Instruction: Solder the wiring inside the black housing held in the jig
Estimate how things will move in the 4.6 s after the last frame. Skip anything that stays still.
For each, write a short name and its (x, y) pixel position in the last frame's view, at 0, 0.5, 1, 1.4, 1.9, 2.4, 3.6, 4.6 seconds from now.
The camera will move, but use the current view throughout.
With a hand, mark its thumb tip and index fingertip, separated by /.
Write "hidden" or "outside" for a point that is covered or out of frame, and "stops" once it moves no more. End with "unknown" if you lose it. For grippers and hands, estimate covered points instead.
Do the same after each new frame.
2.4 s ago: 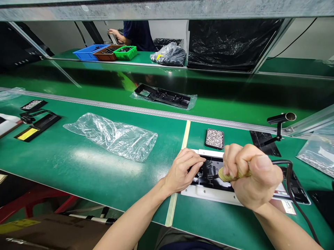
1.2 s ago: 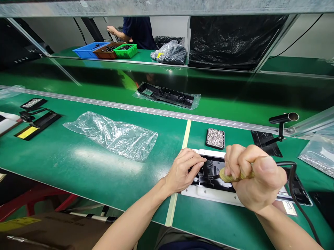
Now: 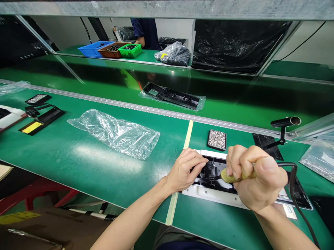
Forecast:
soldering iron with yellow handle: (233, 175) (233, 175) (231, 175) (231, 175) (231, 175) (232, 175) (231, 175) (237, 161)
right hand: (258, 152)/(249, 181) (256, 151)/(248, 179) (252, 151)/(243, 177) (253, 151)/(244, 176) (254, 151)/(245, 177) (254, 151)/(245, 176) (256, 162)/(249, 185) (265, 136)/(252, 162)

